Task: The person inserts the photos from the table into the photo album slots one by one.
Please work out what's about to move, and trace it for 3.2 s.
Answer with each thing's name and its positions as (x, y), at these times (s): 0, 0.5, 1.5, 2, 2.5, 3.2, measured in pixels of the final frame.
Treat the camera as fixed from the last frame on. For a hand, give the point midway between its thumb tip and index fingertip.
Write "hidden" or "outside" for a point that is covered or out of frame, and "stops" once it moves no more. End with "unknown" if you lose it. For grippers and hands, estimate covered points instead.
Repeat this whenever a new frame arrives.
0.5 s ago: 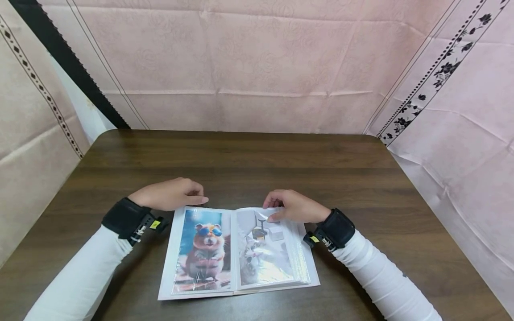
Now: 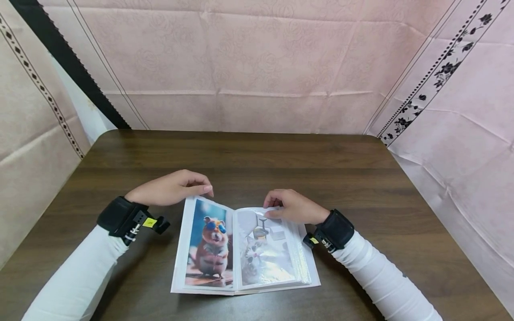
white photo album: (243, 250) (249, 247) (265, 246) (265, 244) (266, 244) (271, 246)
left hand: (209, 194) (213, 189) (233, 204) (237, 210) stops
right hand: (263, 213) (261, 211) (258, 208) (263, 194) (260, 199) (272, 204)

